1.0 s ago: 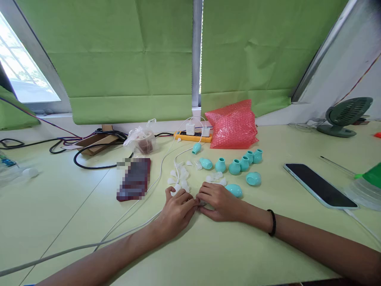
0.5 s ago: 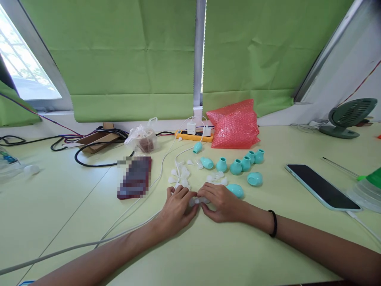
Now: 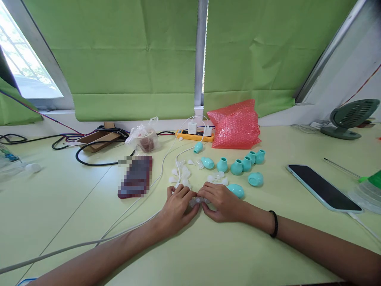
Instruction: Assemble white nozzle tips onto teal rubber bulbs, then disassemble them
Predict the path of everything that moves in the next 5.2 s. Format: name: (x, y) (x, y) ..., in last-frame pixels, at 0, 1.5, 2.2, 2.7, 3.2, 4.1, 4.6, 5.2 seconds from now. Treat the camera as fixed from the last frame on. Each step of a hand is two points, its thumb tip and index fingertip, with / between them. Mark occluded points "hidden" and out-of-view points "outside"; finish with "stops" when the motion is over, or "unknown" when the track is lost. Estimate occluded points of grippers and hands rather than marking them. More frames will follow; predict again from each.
teal rubber bulb: (236, 191) (236, 191) (236, 191) (226, 194) (212, 200) stops
clear plastic connector tube: (197, 201) (196, 203) (193, 195) (194, 193) (196, 197) stops
left hand: (198, 203)/(196, 202) (197, 204)/(196, 203) (192, 199)/(197, 183) (192, 200)/(199, 187) (192, 210)/(200, 199) (192, 205)/(187, 195) (194, 201)/(195, 192) (198, 205)/(199, 197)
right hand: (204, 204)/(199, 201) (203, 204)/(199, 202) (216, 176)/(217, 168) (228, 198)/(227, 194) (208, 208)/(200, 197) (206, 204)/(205, 198) (209, 201)/(205, 196) (210, 197)/(206, 196)

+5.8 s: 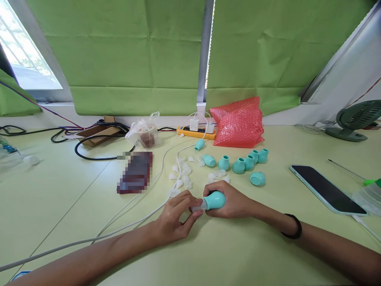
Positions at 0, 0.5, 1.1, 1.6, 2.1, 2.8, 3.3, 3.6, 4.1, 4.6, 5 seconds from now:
teal rubber bulb: (215, 200) (217, 204) (224, 187) (223, 191) (221, 192) (222, 193) (223, 198) (223, 197) (220, 196) (233, 146) (233, 155)
clear plastic connector tube: (199, 206) (204, 211) (212, 174) (208, 189) (206, 193) (207, 191) (210, 197) (208, 194) (206, 194) (239, 135) (235, 147)
white nozzle tip: (207, 196) (207, 196) (207, 196) (199, 192) (190, 188) (198, 191) (202, 196) (200, 194) (198, 193) (244, 127) (237, 142)
left hand: (198, 213)/(203, 207) (202, 219)/(212, 215) (194, 203)/(200, 187) (199, 209)/(208, 200) (193, 194)/(189, 195) (198, 198)/(197, 188) (202, 203)/(203, 200) (201, 200)/(200, 196) (200, 200)/(198, 196) (191, 209)/(188, 203) (191, 198)/(185, 203)
right hand: (209, 212)/(207, 205) (211, 226)/(208, 213) (214, 175)/(210, 183) (210, 196)/(205, 193) (210, 201)/(207, 199) (212, 199)/(206, 191) (214, 203)/(208, 195) (210, 201)/(203, 196) (206, 201)/(199, 197) (238, 138)/(236, 133) (233, 147)/(234, 141)

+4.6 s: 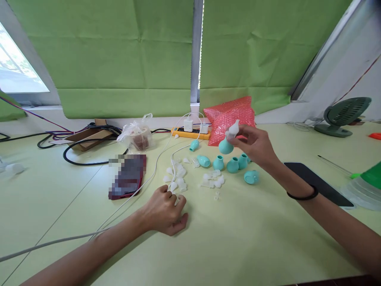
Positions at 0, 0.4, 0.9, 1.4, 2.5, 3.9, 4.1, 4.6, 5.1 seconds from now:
teal rubber bulb: (226, 146) (226, 155) stops
clear plastic connector tube: (230, 136) (229, 147) stops
white nozzle tip: (235, 128) (230, 142) stops
clear plastic connector tube: hidden hidden (189, 197) (191, 199) (194, 203) (195, 209) stops
left hand: (185, 213)/(182, 206) (185, 201)/(179, 206) (189, 205)/(192, 204) (188, 204)/(195, 200) (189, 208)/(197, 201) (196, 216)/(194, 212) stops
right hand: (229, 138)/(228, 133) (226, 147)/(227, 141) (230, 142)/(233, 132) (209, 189)/(205, 186) (220, 180)/(218, 177) (204, 209)/(198, 211) (204, 209)/(200, 211) (202, 205)/(206, 210) (206, 212)/(204, 214)

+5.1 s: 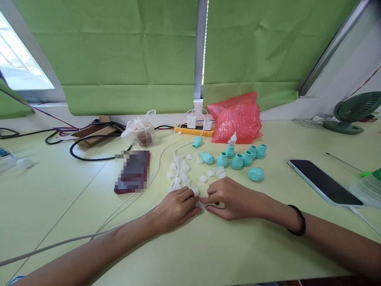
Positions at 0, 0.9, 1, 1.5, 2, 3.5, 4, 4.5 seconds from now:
right hand: (210, 207)/(208, 209) (212, 206)/(205, 207) (211, 210)/(205, 213) (205, 205)/(202, 207) (205, 204)/(202, 208) (204, 200)/(209, 206) (205, 203)/(212, 209) (202, 207)/(196, 203)

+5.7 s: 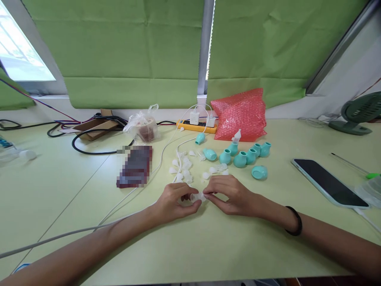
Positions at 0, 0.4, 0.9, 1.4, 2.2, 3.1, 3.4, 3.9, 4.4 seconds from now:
small white valve insert: (204, 195) (212, 192) (219, 189) (209, 187) (206, 185) (202, 196) (202, 197) hidden hidden
left hand: (198, 201)/(200, 196) (198, 203)/(199, 201) (200, 205)/(203, 200) (198, 199)/(201, 188) (198, 199)/(201, 189) (200, 204)/(201, 199) (201, 204)/(201, 200) (200, 206)/(201, 199) (200, 204)/(201, 194)
right hand: (207, 196)/(204, 198) (209, 193)/(210, 195) (219, 192)/(221, 191) (210, 189)/(210, 188) (208, 191)/(207, 184) (206, 200)/(201, 199) (206, 202)/(201, 199) (205, 206)/(200, 196) (206, 204)/(202, 199)

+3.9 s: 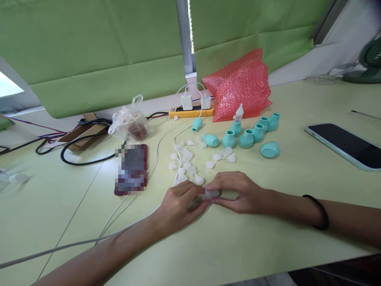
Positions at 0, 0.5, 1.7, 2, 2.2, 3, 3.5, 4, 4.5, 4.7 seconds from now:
clear plastic connector tube: (208, 195) (208, 194) (212, 195) (211, 197) (212, 197) (206, 199) (206, 201) (205, 201) (208, 204) (209, 204)
left hand: (208, 203)/(208, 194) (207, 201)/(207, 189) (203, 198)/(209, 193) (203, 201)/(211, 195) (203, 205)/(212, 197) (212, 210)/(210, 195) (209, 214)/(215, 197) (205, 210)/(212, 202) (210, 212)/(210, 204) (210, 214)/(212, 202)
right hand: (214, 202)/(206, 193) (214, 201)/(209, 196) (214, 202)/(212, 197) (214, 201)/(210, 198) (213, 201)/(209, 197) (216, 204)/(214, 203) (216, 206)/(218, 205) (215, 207)/(215, 206) (217, 211)/(212, 205) (223, 191)/(221, 176)

